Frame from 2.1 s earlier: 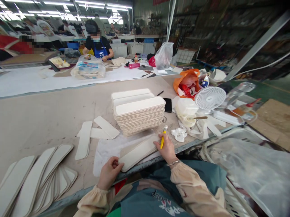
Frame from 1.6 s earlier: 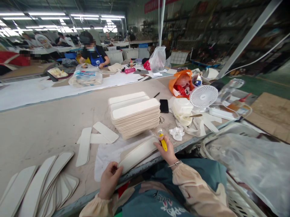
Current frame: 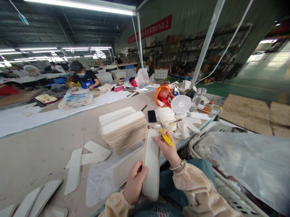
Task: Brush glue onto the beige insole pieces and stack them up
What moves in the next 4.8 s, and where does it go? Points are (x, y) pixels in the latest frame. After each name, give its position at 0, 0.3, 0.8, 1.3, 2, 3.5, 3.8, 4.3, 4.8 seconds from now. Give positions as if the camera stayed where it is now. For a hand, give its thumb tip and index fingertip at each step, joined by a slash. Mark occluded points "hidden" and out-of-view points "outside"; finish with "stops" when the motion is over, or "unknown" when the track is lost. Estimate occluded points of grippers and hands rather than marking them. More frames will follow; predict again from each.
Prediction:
yellow-handled glue brush: (166, 138) (167, 139) (170, 135) (172, 136) (147, 106) (151, 144) (140, 167) (144, 157) (129, 170)
beige insole piece with white insert: (152, 164) (153, 164) (156, 158) (155, 163) (123, 119) (124, 122) stops
left hand: (148, 166)/(147, 172) (148, 167)/(150, 171) (153, 183)/(155, 176) (152, 183)/(155, 179) (102, 124)/(103, 121) (122, 183)/(117, 168) (122, 183)/(116, 167) (123, 183)/(117, 168) (124, 185)/(115, 168)
right hand: (155, 138)/(163, 136) (156, 138)/(164, 136) (160, 135)/(167, 133) (161, 134)/(168, 133) (140, 108)/(145, 106) (145, 145)/(147, 147) (140, 164)/(141, 167) (139, 156)/(140, 159) (126, 169)/(128, 174)

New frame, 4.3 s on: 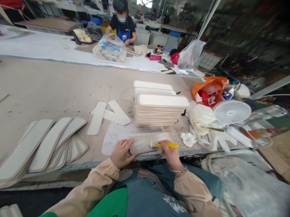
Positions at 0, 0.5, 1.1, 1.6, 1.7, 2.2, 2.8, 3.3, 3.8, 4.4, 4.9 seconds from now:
yellow-handled glue brush: (165, 145) (148, 149) (168, 145) (153, 151) (145, 157) (169, 144) (150, 149) (185, 145) (167, 149) (164, 154) (197, 153)
left hand: (135, 153)/(134, 138) (136, 155)/(133, 138) (135, 154)/(134, 138) (135, 154)/(134, 138) (135, 153)/(134, 138) (135, 154)/(133, 137) (135, 154)/(134, 137) (135, 154)/(135, 139) (135, 153)/(135, 139) (137, 158)/(135, 142) (138, 162)/(135, 143)
right hand: (162, 141)/(160, 144) (146, 147)/(145, 151) (163, 143)/(161, 146) (153, 149)/(152, 152) (144, 155)/(143, 156) (162, 141)/(160, 142) (149, 145)/(147, 149) (180, 141)/(178, 141) (165, 147)/(163, 146) (161, 153)/(159, 149) (191, 147)/(189, 149)

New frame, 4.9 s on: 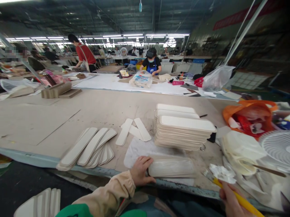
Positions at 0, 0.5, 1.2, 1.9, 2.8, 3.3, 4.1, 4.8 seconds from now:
yellow-handled glue brush: (236, 196) (241, 206) (237, 203) (214, 190) (199, 169) (196, 168) (202, 169) (262, 187)
white insert strip: (142, 129) (142, 129) (142, 127) (155, 177) (170, 165) (169, 165) (170, 167) (196, 178)
beige insole piece: (172, 168) (172, 168) (172, 168) (172, 168) (172, 168) (172, 168) (172, 168) (200, 180)
left hand: (156, 184)/(154, 161) (150, 140)/(148, 137) (148, 138)/(146, 140) (131, 182)/(135, 179) (150, 168)/(148, 170) (151, 169)/(149, 162) (156, 170)/(151, 168) (182, 191)/(175, 180)
right hand: (225, 184)/(222, 186) (227, 189)/(225, 189) (227, 189)/(222, 187) (210, 189)/(208, 181) (189, 164)/(196, 164) (188, 163)/(194, 162) (192, 166)/(198, 163) (241, 173)/(255, 179)

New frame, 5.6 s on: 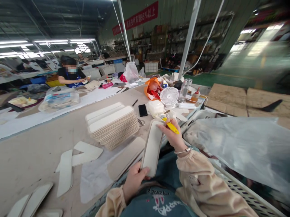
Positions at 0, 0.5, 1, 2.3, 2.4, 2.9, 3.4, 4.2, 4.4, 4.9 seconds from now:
yellow-handled glue brush: (171, 125) (178, 131) (168, 119) (209, 78) (209, 79) (205, 84) (201, 83) (161, 89) (154, 90) (133, 100)
white insert strip: (153, 148) (158, 157) (154, 138) (192, 107) (192, 107) (190, 111) (183, 112) (140, 115) (132, 114) (109, 115)
beige insole piece: (153, 148) (158, 157) (154, 137) (193, 106) (193, 106) (190, 110) (184, 112) (140, 115) (131, 113) (109, 115)
left hand: (150, 168)/(150, 166) (154, 176)/(156, 174) (152, 144)/(154, 149) (195, 122)/(192, 125) (198, 126)/(191, 126) (195, 128)/(191, 129) (183, 131)/(181, 132) (124, 131)/(129, 133) (112, 128)/(117, 134) (85, 121)/(86, 129)
right hand: (160, 126)/(167, 124) (164, 128)/(172, 126) (158, 121)/(165, 117) (196, 80)/(202, 78) (195, 81)/(201, 79) (195, 84)/(199, 84) (189, 84)/(194, 83) (152, 91)/(158, 90) (145, 93)/(151, 91) (126, 101)/(132, 101)

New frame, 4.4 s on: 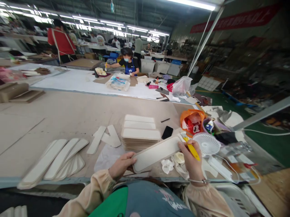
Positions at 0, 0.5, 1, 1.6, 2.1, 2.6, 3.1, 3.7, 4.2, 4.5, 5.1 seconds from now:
yellow-handled glue brush: (192, 149) (166, 136) (168, 137) (215, 179) (190, 161) (198, 163) (198, 167) (136, 164) (132, 164) (145, 159) (146, 161)
white insert strip: (158, 153) (141, 134) stops
beige insole piece: (158, 153) (141, 134) stops
left hand: (138, 159)/(138, 161) (125, 128)/(123, 134) (124, 129)/(122, 129) (119, 171)/(118, 161) (120, 173)/(120, 161) (118, 170)/(119, 163) (118, 166)/(117, 166) (120, 166)/(119, 166) (120, 166)/(119, 167) (118, 169)/(118, 168) (118, 169)/(118, 168)
right hand: (181, 144)/(188, 144) (160, 135)/(164, 135) (162, 135)/(166, 135) (210, 171)/(205, 172) (185, 158)/(184, 160) (193, 158)/(189, 160) (195, 162)/(191, 162) (135, 163)/(133, 165) (130, 163)/(129, 165) (143, 159)/(141, 160) (143, 159)/(141, 161)

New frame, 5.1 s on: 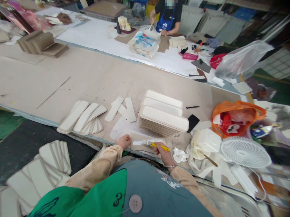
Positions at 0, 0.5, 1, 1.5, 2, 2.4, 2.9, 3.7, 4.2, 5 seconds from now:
yellow-handled glue brush: (159, 146) (147, 147) (168, 147) (173, 147) (173, 152) (175, 151) (174, 155) (148, 146) (168, 156) (173, 165)
right hand: (158, 145)/(154, 144) (146, 146)/(143, 146) (167, 145)/(164, 145) (171, 145)/(167, 145) (171, 149)/(168, 149) (173, 149)/(169, 148) (174, 153)/(170, 152) (147, 145)/(144, 144) (166, 153)/(164, 151) (170, 161)/(170, 158)

